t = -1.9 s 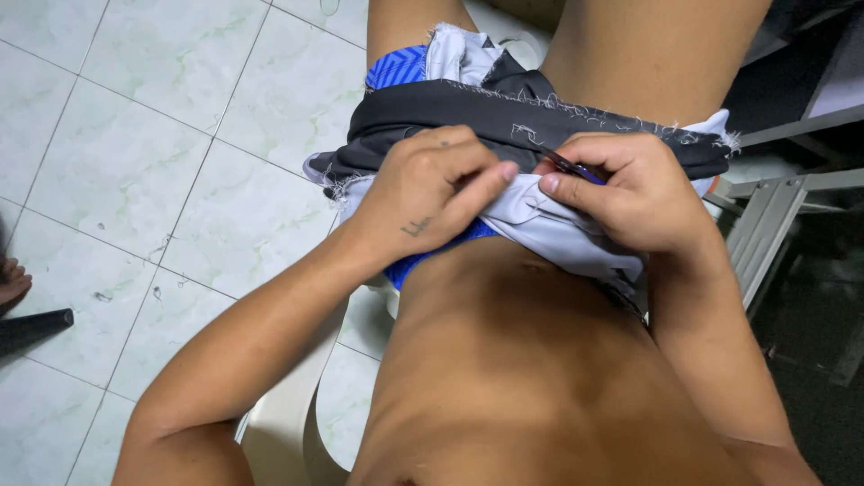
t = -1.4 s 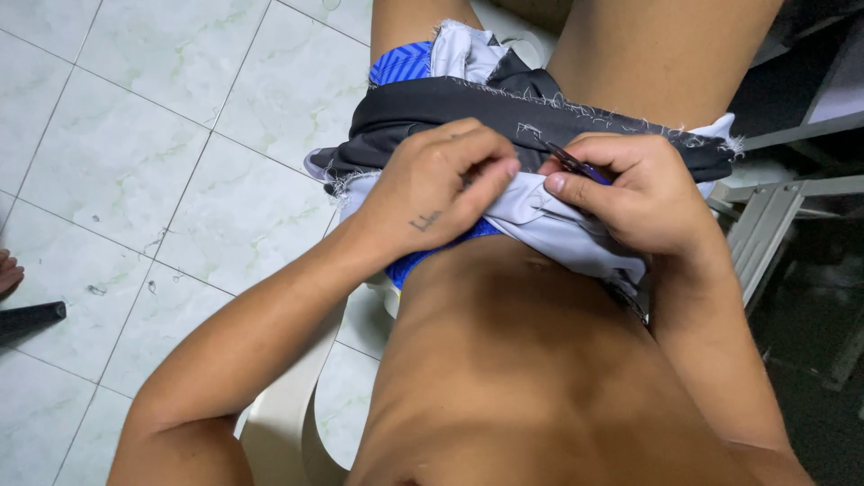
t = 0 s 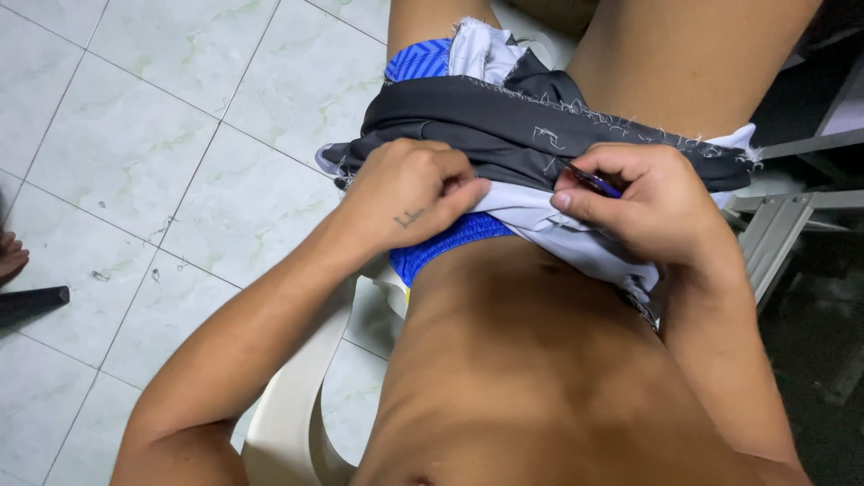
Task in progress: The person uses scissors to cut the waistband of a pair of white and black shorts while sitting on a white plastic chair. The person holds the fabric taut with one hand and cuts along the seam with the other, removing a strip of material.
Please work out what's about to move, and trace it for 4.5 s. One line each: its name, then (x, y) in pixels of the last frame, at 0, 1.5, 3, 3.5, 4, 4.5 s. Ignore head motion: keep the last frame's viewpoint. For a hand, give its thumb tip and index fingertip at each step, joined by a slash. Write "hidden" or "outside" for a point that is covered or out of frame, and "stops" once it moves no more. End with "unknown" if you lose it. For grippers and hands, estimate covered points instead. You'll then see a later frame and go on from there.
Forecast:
black and white shorts: (537, 151) (525, 155) (517, 154) stops
left hand: (483, 184)/(457, 191) (458, 178)/(458, 180) (410, 178)/(399, 185) (443, 183)/(442, 167) (435, 181)/(434, 179) (421, 179)/(409, 183)

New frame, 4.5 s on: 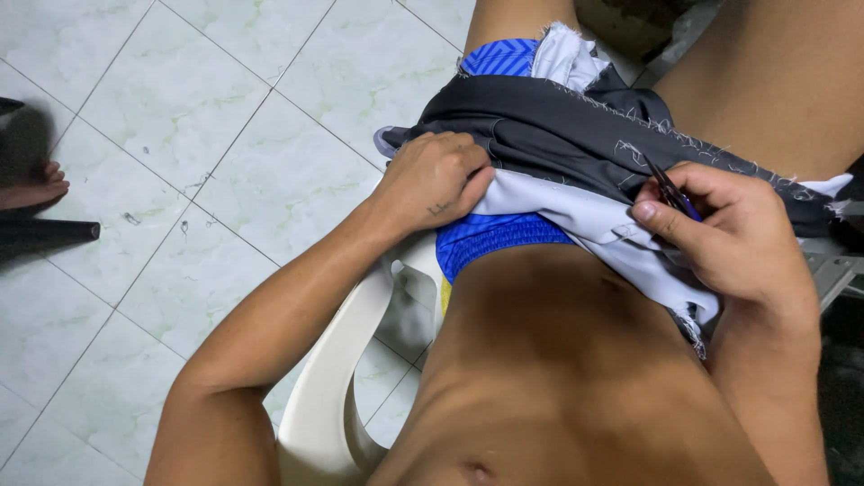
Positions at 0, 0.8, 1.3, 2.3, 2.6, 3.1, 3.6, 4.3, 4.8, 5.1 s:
black and white shorts: (594, 165) (595, 166) (592, 162) (582, 130) (582, 130) (583, 129) (577, 125) (573, 127) (562, 148) (560, 143)
small purple thread scissors: (671, 189) (671, 190) (666, 193) (537, 170) (553, 168) (559, 165) (557, 161) (562, 160) (622, 150) (614, 145)
left hand: (490, 172)/(475, 175) (398, 144)/(385, 154) (466, 173)/(472, 153) (390, 148)/(392, 152) (393, 167)/(393, 162) (452, 158)/(446, 172) (440, 165)/(436, 147) (381, 146)/(381, 155) (369, 161)/(366, 150) (434, 163)/(441, 151)
right hand: (636, 207)/(645, 206) (636, 207)/(644, 205) (631, 206)/(638, 186) (519, 185)/(517, 183) (532, 179)/(538, 186) (531, 176)/(544, 188) (533, 174)/(543, 189) (537, 173)/(550, 185) (592, 167)/(598, 167) (587, 166)/(594, 170)

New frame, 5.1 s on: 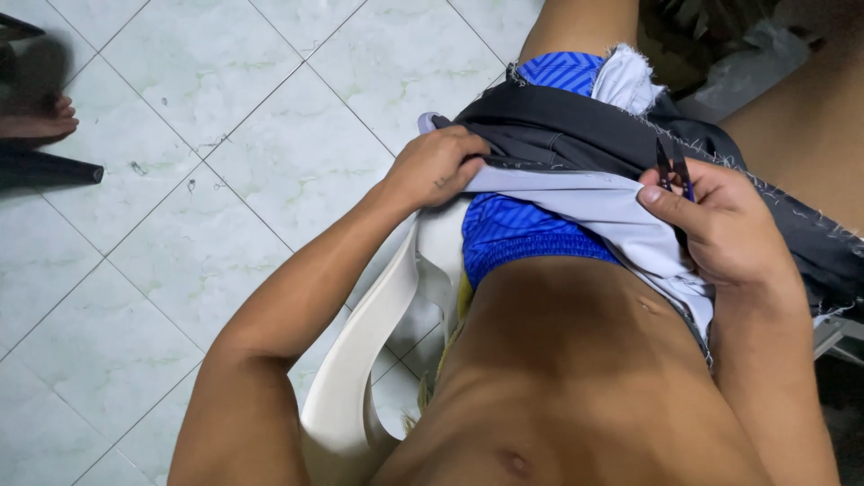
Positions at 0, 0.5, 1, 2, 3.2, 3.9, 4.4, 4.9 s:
black and white shorts: (614, 162) (644, 190) (616, 192) (602, 188) (658, 197) (647, 201) (573, 211) (709, 197)
small purple thread scissors: (674, 173) (707, 212) (740, 251) (739, 244) (747, 235) (700, 265) hidden hidden
left hand: (479, 161)/(486, 152) (546, 170)/(544, 155) (493, 142)/(496, 150) (398, 146)/(394, 130) (621, 194)/(612, 191) (548, 234)/(550, 223) (479, 223)/(485, 231) (596, 165)/(599, 177)
right hand: (642, 189)/(647, 193) (860, 226)/(854, 240) (688, 257)/(692, 264) (688, 246)/(698, 256) (697, 246)/(689, 247) (662, 266)/(659, 269) unknown

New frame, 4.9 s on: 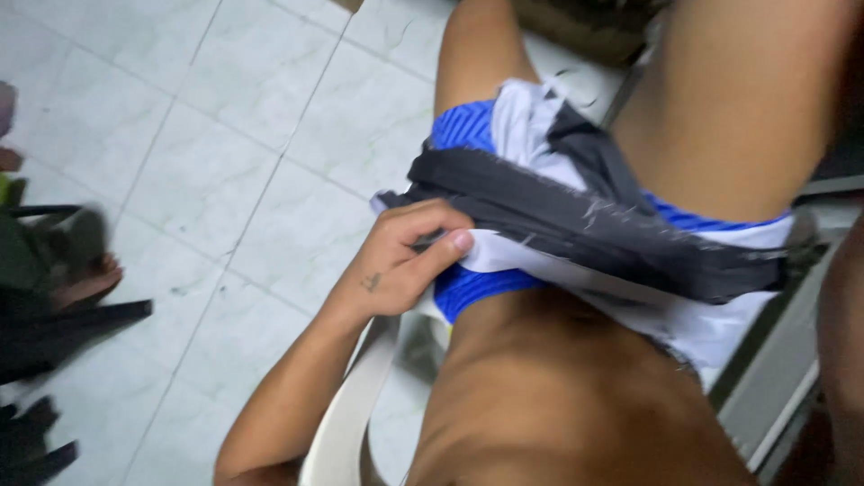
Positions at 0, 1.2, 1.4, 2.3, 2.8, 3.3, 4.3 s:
black and white shorts: (581, 229) (578, 191) (582, 192) (583, 195) (581, 190) stops
left hand: (465, 236)/(477, 241) (501, 256)/(503, 248) (485, 242)/(491, 244) (465, 230)/(467, 228) (484, 251)/(486, 254) (500, 257)/(496, 252) (474, 234)/(464, 231)
right hand: (646, 148)/(661, 71) (511, 275)/(492, 272) (515, 273)/(495, 272) (516, 260)/(496, 262) (512, 263)/(492, 262) (513, 266)/(491, 264) (520, 265)/(492, 261)

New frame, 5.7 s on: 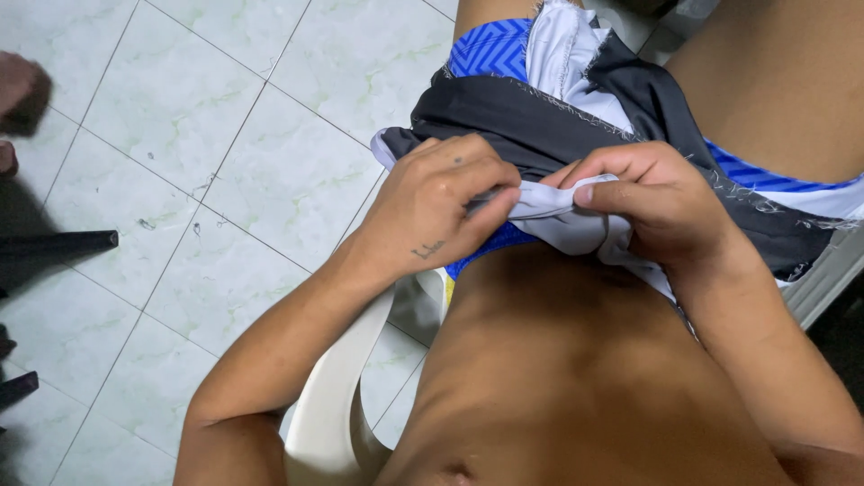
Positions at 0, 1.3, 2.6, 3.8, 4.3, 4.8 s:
left hand: (514, 189)/(516, 187) (510, 193)/(506, 187) (513, 197)/(513, 205) (498, 187)/(503, 192) (496, 198)/(493, 203) (492, 199)/(496, 189)
right hand: (575, 198)/(557, 201) (576, 199)/(559, 205) (541, 225)/(529, 208) (555, 211)/(531, 202) (554, 215)/(533, 211) (557, 217)/(536, 208)

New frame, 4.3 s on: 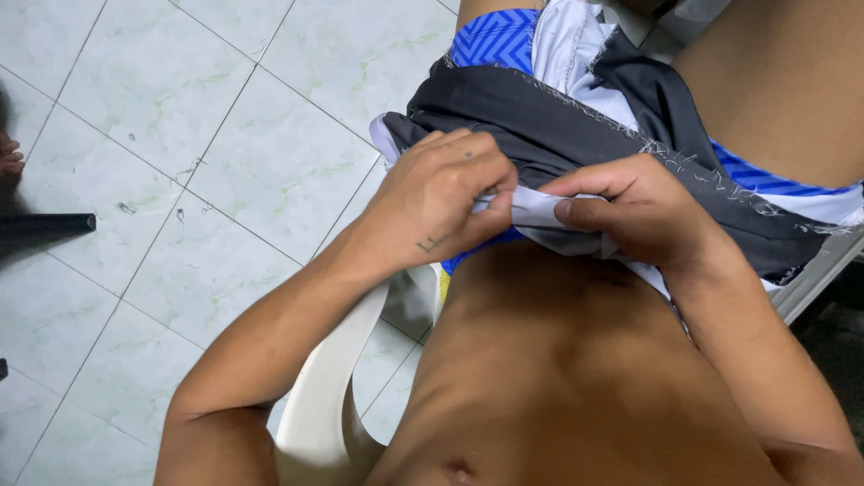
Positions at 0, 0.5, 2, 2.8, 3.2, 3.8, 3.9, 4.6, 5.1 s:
black and white shorts: (597, 140) (594, 141) (692, 130) (681, 162) (663, 170) (677, 168) stops
left hand: (501, 192)/(498, 197) (496, 193)/(500, 183) (647, 12)/(617, 27) (475, 153)/(491, 148) (541, 218)/(525, 201) (595, 247)/(579, 250) (614, 251)/(605, 240) (603, 236)/(580, 236) (552, 212)/(551, 215)
right hand: (557, 212)/(535, 207) (559, 214)/(538, 204) outside (724, 264)/(724, 248) (698, 289)/(670, 261) (661, 312)/(654, 277) (661, 311)/(656, 276) (655, 308)/(645, 286) (669, 300)/(650, 273)

